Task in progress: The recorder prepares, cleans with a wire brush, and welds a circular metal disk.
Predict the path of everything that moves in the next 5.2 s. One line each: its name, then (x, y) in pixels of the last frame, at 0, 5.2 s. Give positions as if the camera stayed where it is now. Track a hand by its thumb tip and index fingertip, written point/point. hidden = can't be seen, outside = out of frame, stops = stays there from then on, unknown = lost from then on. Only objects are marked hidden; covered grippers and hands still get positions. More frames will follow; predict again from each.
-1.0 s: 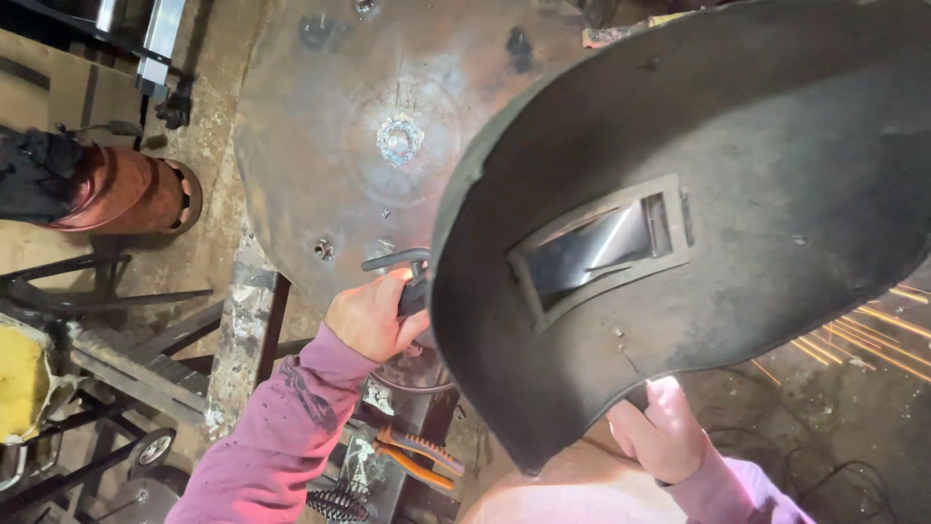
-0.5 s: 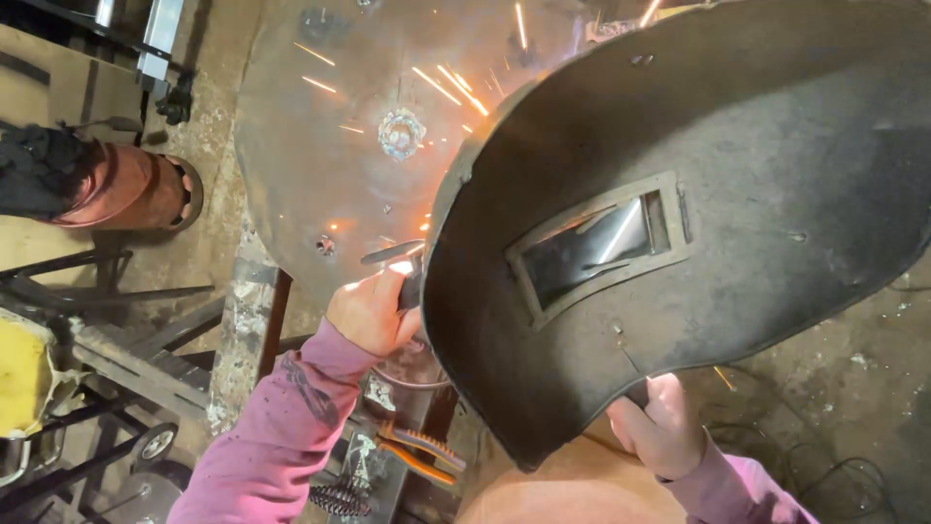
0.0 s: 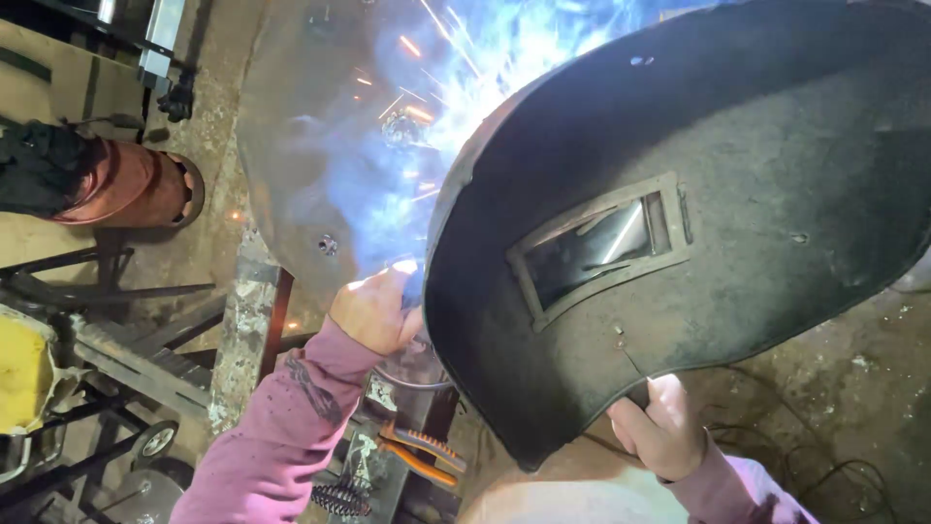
black electrode holder with white jaws: (413, 285) outside
left hand: (425, 303)/(412, 261) (395, 519)/outside

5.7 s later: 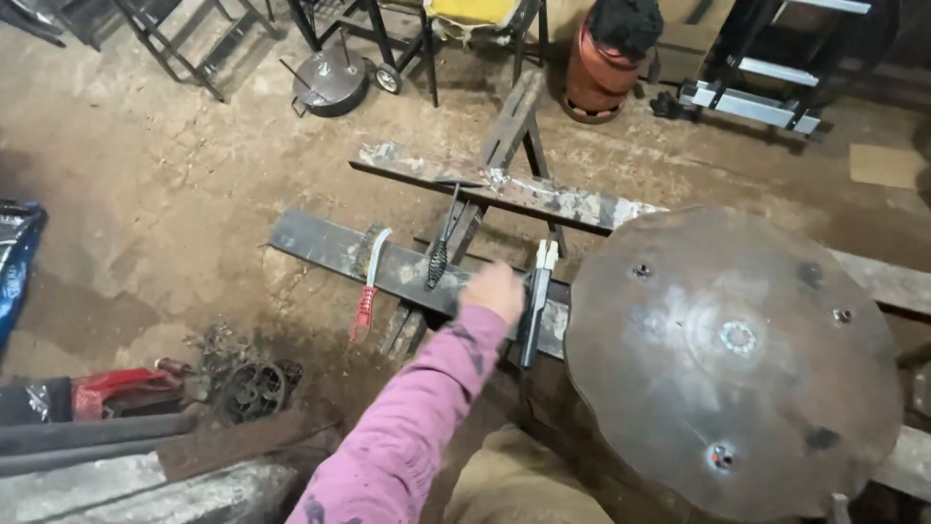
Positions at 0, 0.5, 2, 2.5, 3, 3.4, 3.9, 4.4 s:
chipping hammer with spring handle: (444, 245) (449, 261) outside outside outside outside (770, 521) outside
left hand: (518, 279)/(499, 277) (457, 280)/(443, 282) outside outside outside outside stops

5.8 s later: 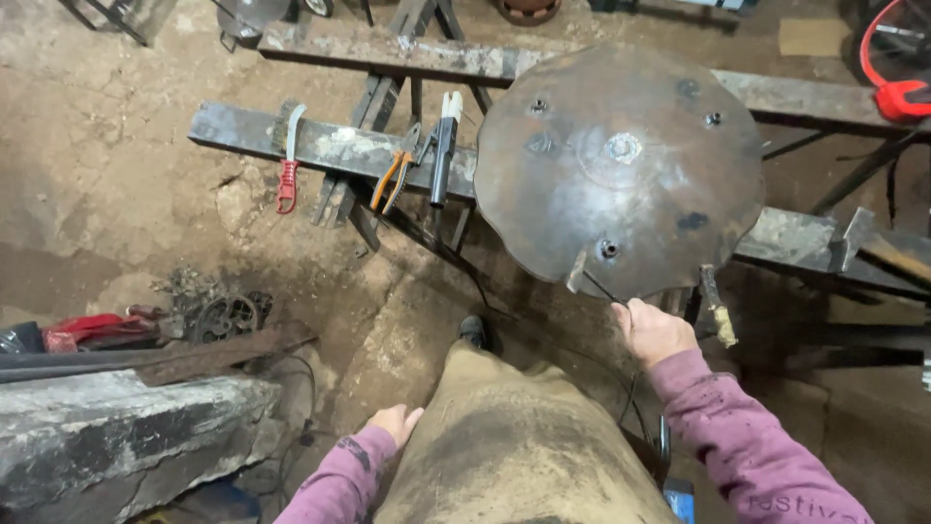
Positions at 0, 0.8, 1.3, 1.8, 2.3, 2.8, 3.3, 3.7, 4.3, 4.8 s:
chipping hammer with spring handle: (612, 298) (471, 289) (385, 134) (399, 137) stops
wire brush with red handle: (289, 157) (289, 157) (289, 157) (339, 157) (597, 227) (688, 319) (696, 329) (695, 392) (707, 375) (749, 418)
left hand: (422, 410)/(404, 419) (466, 327)/(452, 323) (407, 167)/(399, 179) (353, 215)/(331, 221) (562, 345)/(561, 302) (572, 378)/(561, 364) (562, 369)/(551, 357) (555, 358)/(544, 343) (544, 353)/(538, 337) (539, 351)/(532, 335)
right hand: (621, 307)/(638, 320) (498, 303)/(492, 290) (506, 315)/(510, 301) (517, 308)/(523, 306) (557, 312)/(559, 300) (671, 379)/(682, 387) (678, 388)/(689, 398) (676, 440)/(680, 450) (682, 413)/(667, 430) (728, 474)/(744, 485)

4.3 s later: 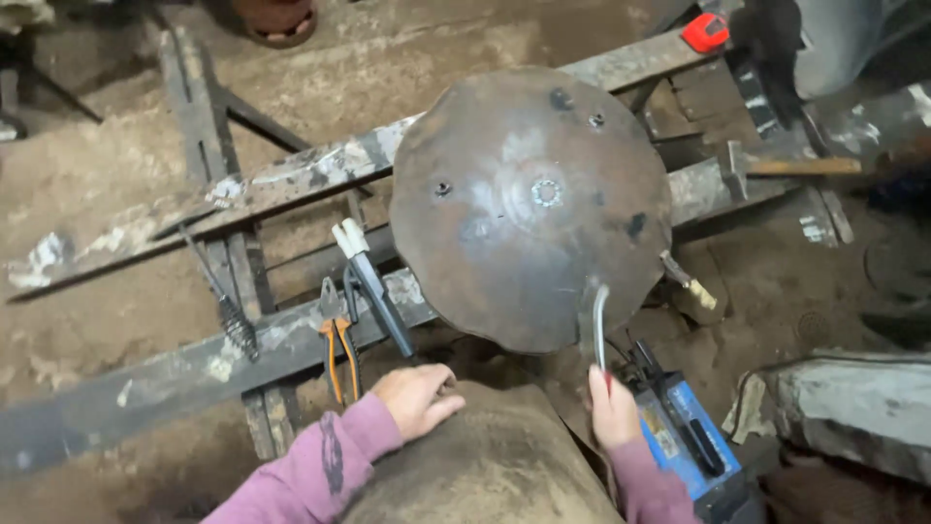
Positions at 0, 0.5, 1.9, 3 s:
wire brush with red handle: (601, 346) (646, 355) (492, 397) (607, 384)
ground clamp with yellowish taped handle: (688, 281) (688, 281) (616, 308) outside
left hand: (460, 400)/(448, 383) (454, 403)/(441, 387) (501, 430)/(496, 435) (588, 425)/(579, 426)
right hand: (597, 370)/(592, 388) (650, 397)/(664, 396) (610, 340)/(602, 328) outside/(916, 215)

